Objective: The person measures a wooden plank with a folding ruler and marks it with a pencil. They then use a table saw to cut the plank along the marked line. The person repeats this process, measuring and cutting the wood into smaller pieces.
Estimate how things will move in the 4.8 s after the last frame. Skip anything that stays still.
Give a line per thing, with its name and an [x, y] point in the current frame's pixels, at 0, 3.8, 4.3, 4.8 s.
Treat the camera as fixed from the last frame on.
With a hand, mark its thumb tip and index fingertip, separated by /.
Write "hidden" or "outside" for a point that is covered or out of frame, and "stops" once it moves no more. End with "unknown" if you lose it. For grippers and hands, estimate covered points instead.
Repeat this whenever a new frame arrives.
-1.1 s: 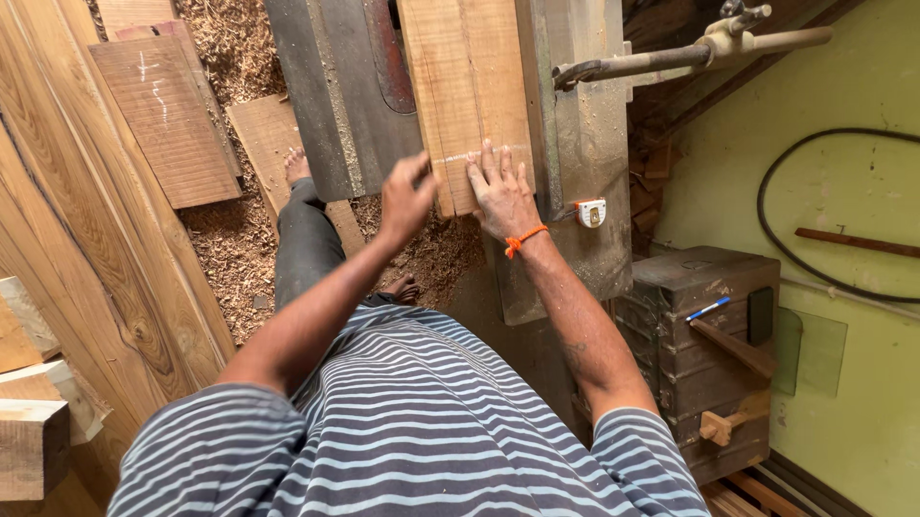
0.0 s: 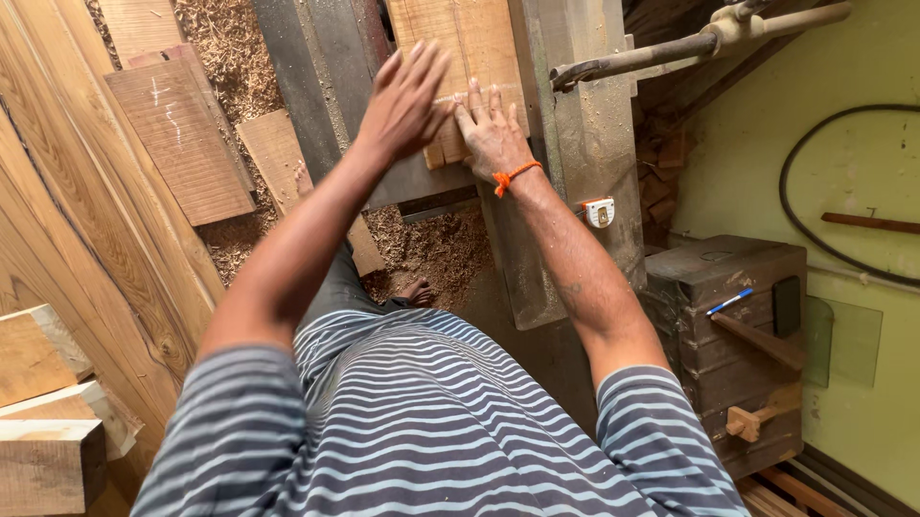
light wooden plank: [457, 60] outside outside outside
right hand: [471, 162]/[459, 101] [453, 2]/outside outside outside

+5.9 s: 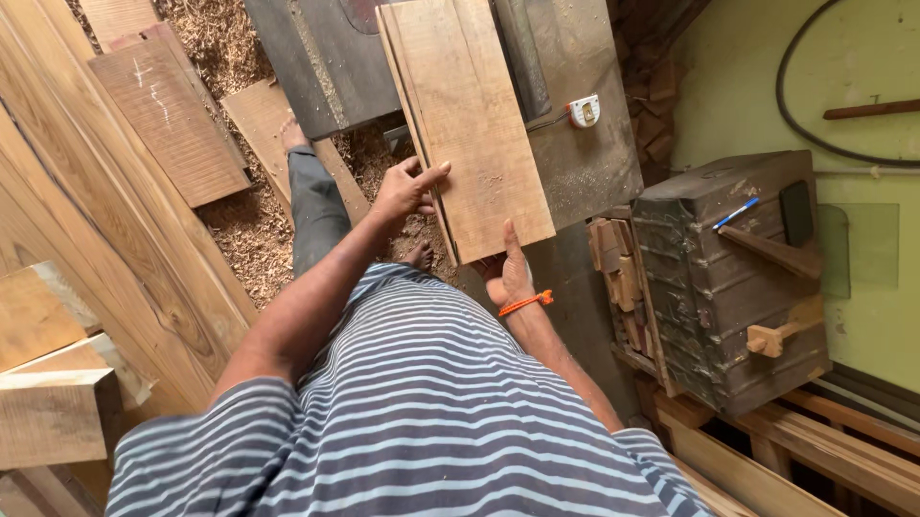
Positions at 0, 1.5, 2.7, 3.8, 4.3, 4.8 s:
light wooden plank: [464, 129] [464, 135] [460, 13] outside outside outside
left hand: [448, 169]/[435, 164] [470, 217]/[458, 202] [401, 218]/[398, 205] [221, 46]/[224, 40] outside outside
right hand: [508, 225]/[490, 221] [508, 226]/[481, 224] [494, 138]/[475, 81] outside outside outside

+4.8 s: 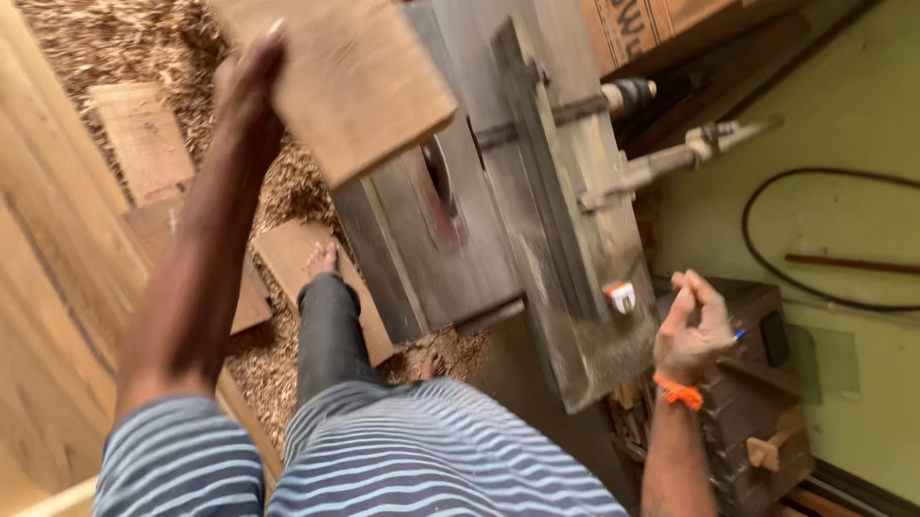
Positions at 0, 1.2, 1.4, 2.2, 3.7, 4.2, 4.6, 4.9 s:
light wooden plank: [349, 79] [581, 497] [617, 492] outside stops
white and orange tape measure: [620, 297] [653, 468] [674, 482] [676, 511] [580, 449] [585, 460] stops
left hand: [279, 33]/[287, 44] [558, 509]/[530, 473] [588, 491]/[564, 461] outside/[680, 506] [592, 450]/[583, 447] [588, 454]/[583, 457] stops
right hand: [690, 284]/[692, 271] [672, 471]/[661, 456] [693, 499]/[686, 473] outside/[656, 485] [671, 414]/[670, 402] [686, 462]/[681, 431] [688, 442]/[678, 427] [682, 433]/[673, 428]

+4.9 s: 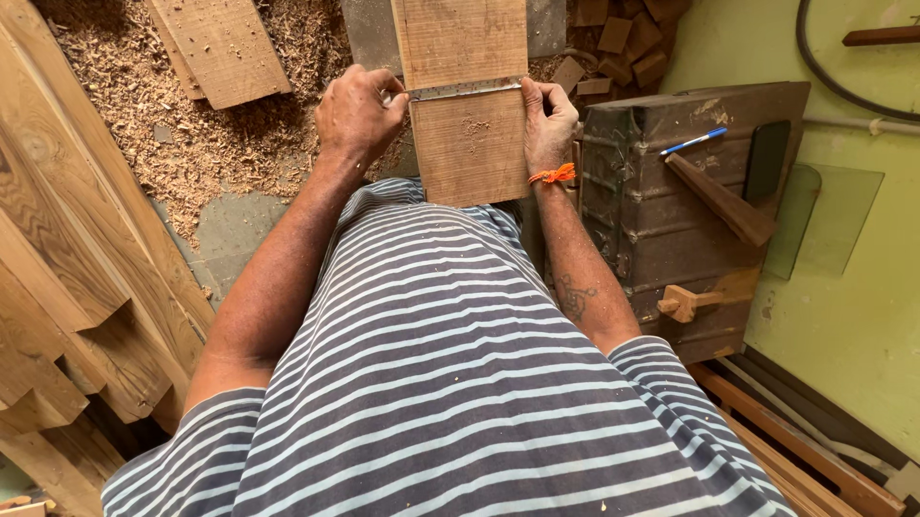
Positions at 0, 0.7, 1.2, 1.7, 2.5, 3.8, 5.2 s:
light wooden plank: [464, 75] [464, 75] [484, 74] [535, 96] [528, 84] [406, 86] [413, 94]
white and orange tape measure: [388, 98] [389, 98] [416, 178] [407, 169] [405, 161] [338, 152] [348, 166]
left hand: [400, 98]/[392, 97] [401, 98]/[395, 98] [440, 177]/[446, 169] [431, 164]/[435, 151] [433, 159]/[438, 148] [379, 150]/[362, 123] [388, 164]/[375, 141]
right hand: [525, 80]/[526, 90] [526, 84]/[524, 94] [537, 144]/[513, 142] [479, 202]/[465, 173] [496, 184]/[462, 170] [459, 186]/[454, 172] [452, 193]/[458, 183]

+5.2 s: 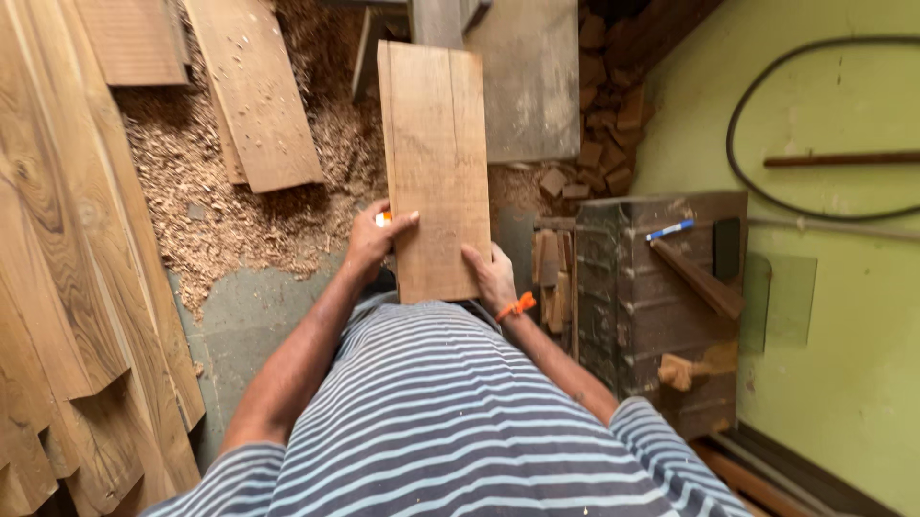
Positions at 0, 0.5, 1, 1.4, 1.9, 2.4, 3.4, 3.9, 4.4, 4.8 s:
light wooden plank: [436, 172] [308, 15] outside stops
white and orange tape measure: [382, 218] [297, 144] outside outside outside outside outside outside outside outside
metal saw fence with sliding rod: [471, 14] [471, 14] [471, 14] [471, 14] outside outside outside stops
left hand: [415, 219]/[402, 206] [317, 129]/[288, 117] outside outside outside outside outside outside outside outside
right hand: [465, 248]/[467, 245] [365, 65]/[372, 83] outside outside outside outside outside outside outside outside

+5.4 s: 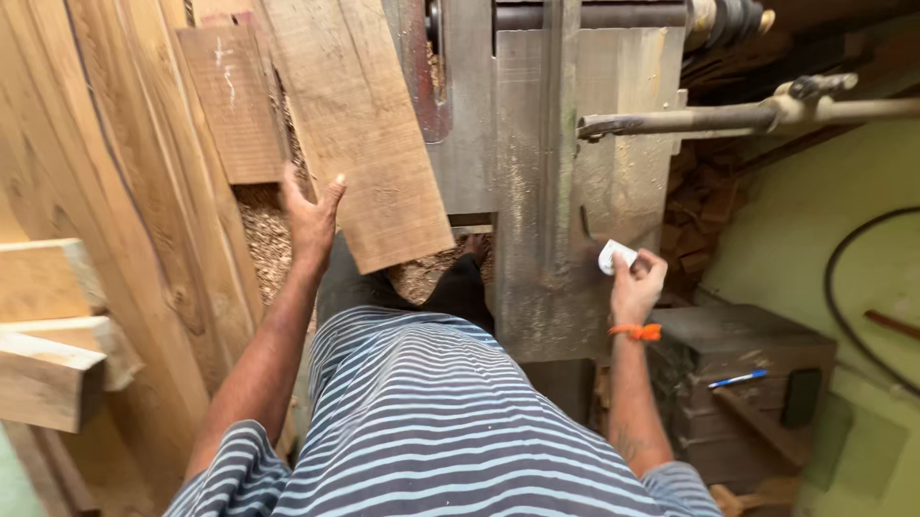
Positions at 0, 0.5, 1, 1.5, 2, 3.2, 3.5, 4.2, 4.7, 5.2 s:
light wooden plank: [359, 122] [372, 160] [445, 287] [446, 295] [499, 362] [470, 202] [479, 187] [483, 158] [488, 151] [492, 134]
white and orange tape measure: [617, 258] [599, 320] stops
left hand: [347, 175]/[287, 158] [382, 267]/[366, 250] [399, 323]/[402, 295] [401, 319]/[390, 268] [445, 400]/[443, 411] [431, 262]/[432, 244] [435, 246]/[436, 230] [444, 288]/[430, 234] [446, 293]/[435, 249] [450, 268]/[438, 226]
right hand: [623, 252]/[648, 247] [391, 313]/[397, 284] [451, 417]/[450, 390] [461, 451]/[493, 456] outside/[541, 470] [480, 346]/[475, 317] [483, 334]/[477, 300] [490, 295]/[483, 256] [493, 277]/[485, 235] [489, 252]/[489, 207]

